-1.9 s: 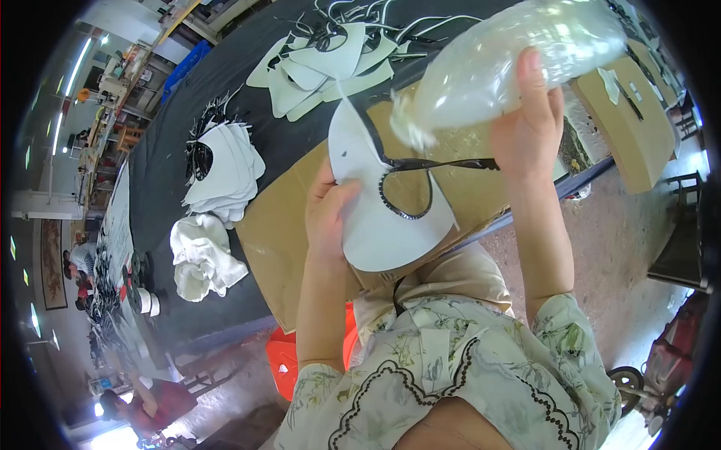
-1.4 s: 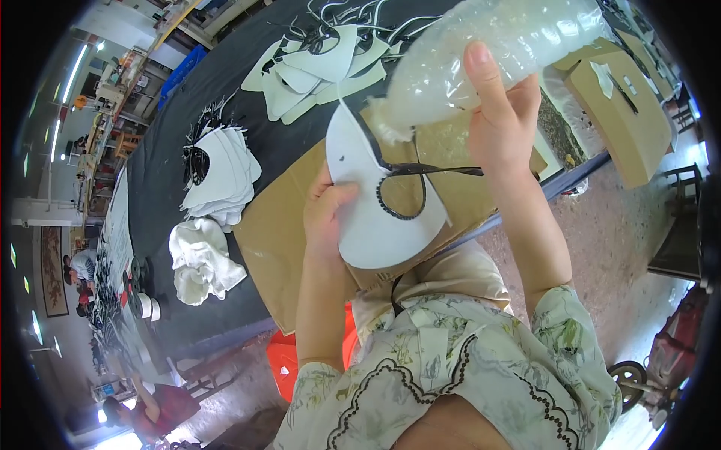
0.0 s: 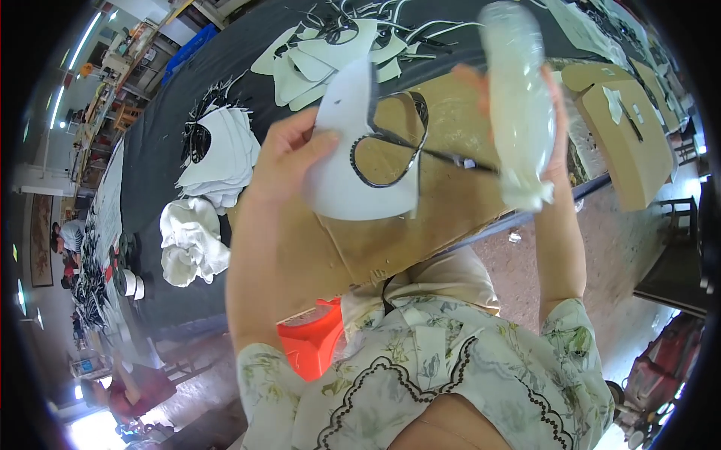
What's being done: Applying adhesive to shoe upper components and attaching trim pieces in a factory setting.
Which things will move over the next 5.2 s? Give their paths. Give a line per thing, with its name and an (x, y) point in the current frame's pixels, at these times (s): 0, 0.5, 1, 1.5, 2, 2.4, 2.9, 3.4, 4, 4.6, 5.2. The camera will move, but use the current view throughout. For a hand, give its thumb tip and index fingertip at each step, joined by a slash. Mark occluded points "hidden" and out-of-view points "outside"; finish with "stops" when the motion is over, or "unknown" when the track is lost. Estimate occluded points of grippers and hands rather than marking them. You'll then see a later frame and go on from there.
translucent plastic glue bottle: (519, 107) (424, 146) (437, 151) (520, 58) (529, 82) (545, 90) (515, 144) (443, 160) (532, 106) (535, 126) (514, 115)
white shoe upper with black straps: (344, 160) (322, 121) (342, 114) (361, 105) (355, 104) (353, 94) (312, 88) (358, 98) (347, 99) (323, 95) (303, 101)
left hand: (329, 132)/(338, 111) (318, 93)/(328, 82) (374, 143)/(383, 143) (404, 155)/(399, 125) (397, 149)/(388, 112) (391, 137)/(386, 109) (358, 119)/(349, 93) (395, 147)/(373, 117) (390, 139)/(366, 109) (370, 130)/(347, 106) (332, 105)/(316, 99)
right hand: (553, 74)/(488, 63) (445, 102)/(393, 124) (457, 112)/(406, 130) (508, 65)/(517, 42) (501, 91)/(518, 70) (502, 103)/(523, 79) (536, 126)/(504, 115) (466, 128)/(421, 140) (516, 109)/(525, 89) (524, 132)/(535, 113) (530, 118)/(523, 106)

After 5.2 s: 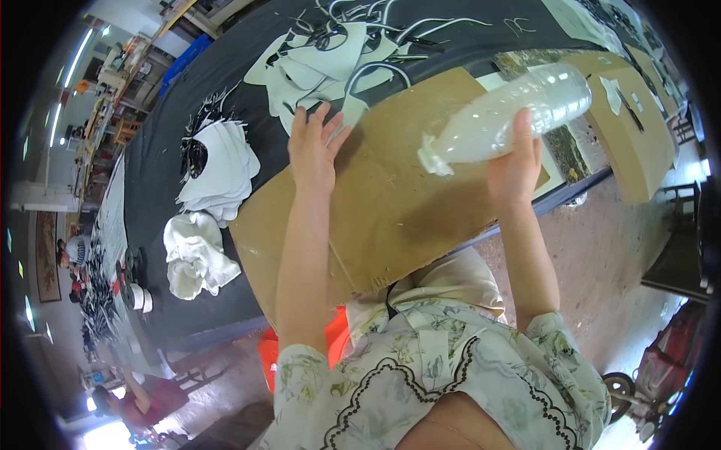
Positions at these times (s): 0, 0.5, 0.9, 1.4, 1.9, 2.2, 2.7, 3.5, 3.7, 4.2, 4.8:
translucent plastic glue bottle: (509, 115) (538, 132) (543, 132) (373, 159) (364, 155) (360, 154) (383, 136) (557, 99) (575, 124) (511, 85) (410, 73)
white shoe upper with black straps: (295, 112) (303, 135) (304, 223) (306, 230) (298, 227) (296, 229) (304, 228) (328, 248) stops
left hand: (324, 115)/(310, 109) (353, 133)/(333, 109) (364, 250)/(357, 220) (361, 240)/(359, 225) (349, 223)/(350, 212) (347, 225)/(349, 219) (326, 260)/(319, 248) (364, 150)/(356, 127) (421, 135)/(423, 110) (354, 107)/(350, 78) (275, 227)/(264, 207)
right hand: (527, 118)/(519, 104) (564, 130)/(544, 114) (563, 126)/(552, 112) (364, 198)/(373, 159) (352, 200)/(366, 155) (346, 208)/(364, 159) (376, 168)/(400, 122) (564, 84)/(561, 86) (586, 122)/(578, 115) (478, 102)/(501, 83) (415, 100)/(439, 71)

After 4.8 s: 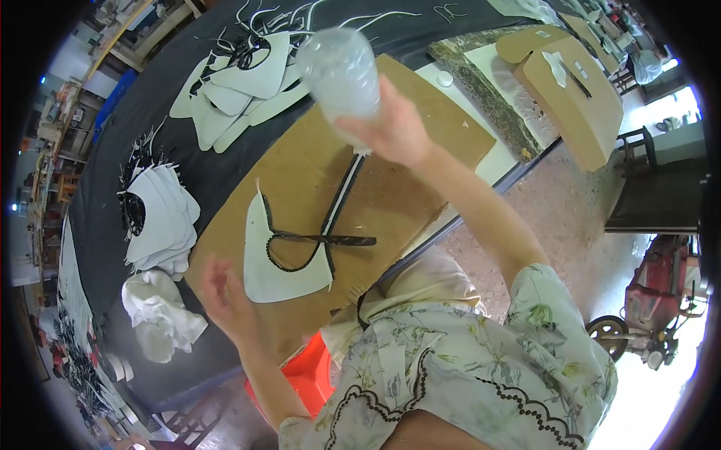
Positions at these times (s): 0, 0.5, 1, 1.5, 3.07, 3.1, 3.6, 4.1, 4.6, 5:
translucent plastic glue bottle: (341, 81) (463, 69) (438, 111) (355, 257) (473, 136) (471, 135) (475, 135) (470, 138) stops
white shoe upper with black straps: (261, 264) (261, 252) (259, 261) (259, 279) (221, 105) stops
crumpled white cloth: (159, 314) (159, 314) (159, 314) (159, 314) (159, 314) (159, 314) (143, 299) (346, 119) (120, 289) (180, 326)
left hand: (229, 276)/(212, 257) (294, 271)/(290, 261) (355, 252)/(353, 233) (228, 240)/(217, 231) (199, 204)/(155, 194) (183, 232)/(140, 232) (145, 299)/(135, 296) (365, 122)/(355, 108) (130, 301)/(103, 305) (155, 254)/(135, 256)
right hand: (351, 110)/(373, 74) (429, 79)/(457, 63) (419, 118)/(432, 98) (323, 284)/(319, 253) (495, 126)/(466, 116) (497, 127)/(469, 116) (501, 125)/(468, 113) (493, 129)/(459, 116) (490, 126)/(456, 116) (487, 127)/(455, 116)

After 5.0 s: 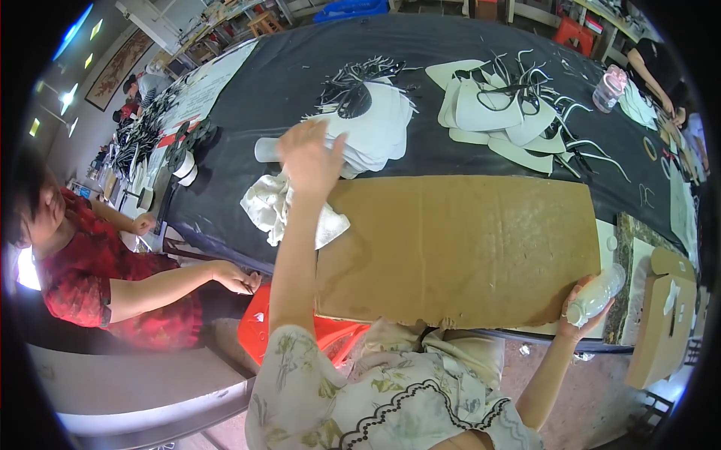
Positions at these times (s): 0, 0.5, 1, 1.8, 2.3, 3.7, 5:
translucent plastic glue bottle: (596, 295) (595, 290) (602, 299) (600, 208) (620, 230) (539, 215) (598, 195)
white shoe upper with black straps: (367, 125) (307, 74) (437, 268) (503, 295) (512, 302) (492, 203) (500, 214)
left hand: (348, 146)/(330, 129) (308, 83)/(306, 83) (427, 295)/(444, 282) (461, 223)/(471, 218) (471, 229)/(484, 221) (475, 241)/(476, 227) (502, 240)/(507, 211)
right hand: (610, 300)/(601, 275) (610, 297)/(601, 272) (617, 306)/(609, 277) (592, 221)/(600, 199) (600, 232)/(617, 207) (567, 193)/(521, 190) (598, 198)/(606, 182)

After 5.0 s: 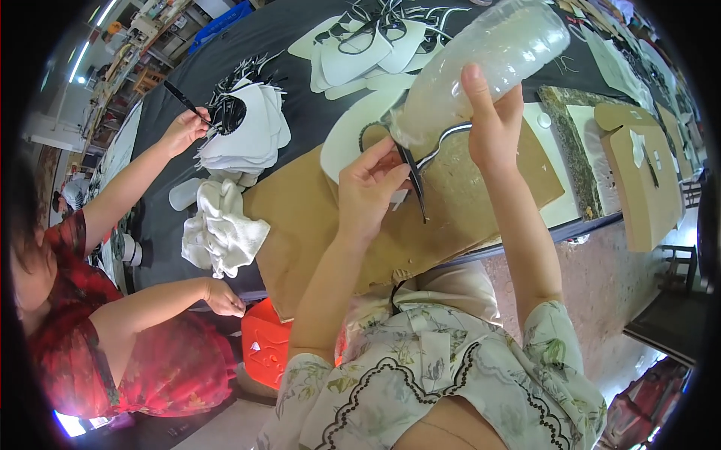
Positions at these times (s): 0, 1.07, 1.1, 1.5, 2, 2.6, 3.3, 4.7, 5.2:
translucent plastic glue bottle: (479, 70) (501, 107) (506, 111) (525, 156) (509, 130) (572, 145) (452, 89) (579, 110) (559, 107)
white shoe upper with black straps: (344, 141) (334, 125) (333, 126) (332, 120) (332, 124) (334, 133) (332, 144) stops
left hand: (402, 167)/(395, 137) (382, 158)/(361, 124) (379, 159)/(358, 125) (370, 153)/(349, 125) (374, 154)/(353, 124) (383, 155)/(375, 119) (366, 171)/(364, 156) (350, 245)/(342, 220) (386, 171)/(391, 165)
right hand: (475, 71)/(485, 54) (469, 128)/(498, 103) (469, 135)/(498, 108) (511, 165)/(526, 139) (500, 143)/(515, 122) (584, 141)/(578, 131) (417, 120)/(440, 98) (545, 113)/(571, 112) (537, 114)/(566, 110)

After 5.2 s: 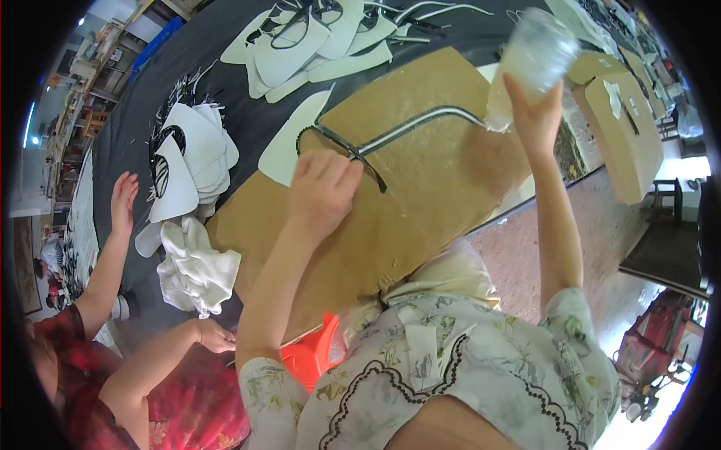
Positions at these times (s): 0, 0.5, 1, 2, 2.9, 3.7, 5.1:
translucent plastic glue bottle: (532, 67) (420, 56) (301, 138) (515, 137) (520, 131) (509, 124) (376, 81)
white shoe upper with black straps: (283, 153) (313, 176) (290, 175) (298, 7) (277, 61) stops
white shoe upper with black straps: (178, 182) (178, 182) (178, 182) (178, 182) (178, 182) (46, 137) (317, 252)
left hand: (348, 169)/(352, 162) (304, 129)/(300, 126) (268, 127)/(262, 130) (293, 10)/outside (237, 157)/(226, 161) unknown
right hand: (508, 78)/(539, 70) (392, 89)/(432, 69) (308, 171)/(334, 136) (541, 128)/(508, 117) (542, 125)/(515, 110) (538, 118)/(503, 105) (361, 85)/(371, 60)

